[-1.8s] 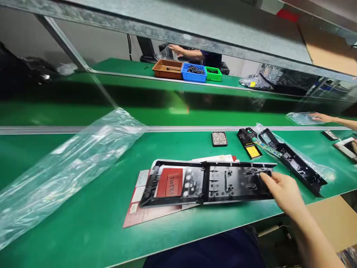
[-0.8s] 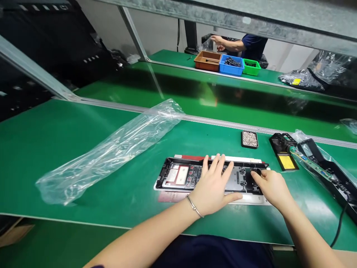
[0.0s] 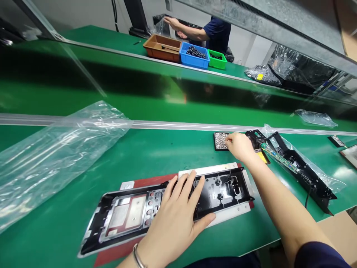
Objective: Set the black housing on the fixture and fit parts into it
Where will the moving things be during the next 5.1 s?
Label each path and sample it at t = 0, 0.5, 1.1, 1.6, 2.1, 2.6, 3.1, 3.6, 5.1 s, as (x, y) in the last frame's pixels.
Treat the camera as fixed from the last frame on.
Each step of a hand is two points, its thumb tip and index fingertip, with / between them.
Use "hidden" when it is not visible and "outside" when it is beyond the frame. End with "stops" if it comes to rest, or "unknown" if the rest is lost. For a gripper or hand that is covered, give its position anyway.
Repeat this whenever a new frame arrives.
small metal insert: hidden hidden hidden (226, 158) (210, 203) (205, 206) (215, 198) (219, 184) (216, 183)
left hand: (213, 213)/(205, 180) (212, 215)/(202, 179) (213, 215)/(203, 179) (213, 217)/(204, 180) (202, 206)/(212, 203) (206, 206)/(210, 214) (203, 205)/(206, 209) (202, 206)/(205, 210) (201, 208)/(204, 212)
right hand: (228, 142)/(227, 144) (226, 141)/(224, 142) (227, 142)/(224, 144) (225, 155)/(224, 158) (215, 202)/(208, 203) (214, 204)/(202, 204) (211, 202)/(215, 196) (222, 186)/(222, 181) (214, 184)/(216, 183)

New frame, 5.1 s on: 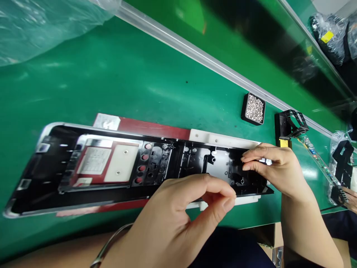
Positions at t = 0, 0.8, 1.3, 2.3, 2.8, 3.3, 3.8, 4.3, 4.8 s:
left hand: (231, 195)/(235, 202) (230, 195)/(235, 202) (241, 205)/(240, 217) (248, 236)/(241, 219) (244, 227)/(240, 217) (221, 209)/(228, 192) (222, 205)/(230, 193) (218, 212)/(226, 195) (221, 210)/(229, 196)
right hand: (241, 162)/(244, 161) (246, 156)/(245, 158) (251, 209)/(250, 211) (258, 243)/(243, 240) (246, 239)/(238, 231) (251, 187)/(246, 184) (253, 192)/(243, 186) (251, 185)/(246, 184) (255, 186)/(244, 184)

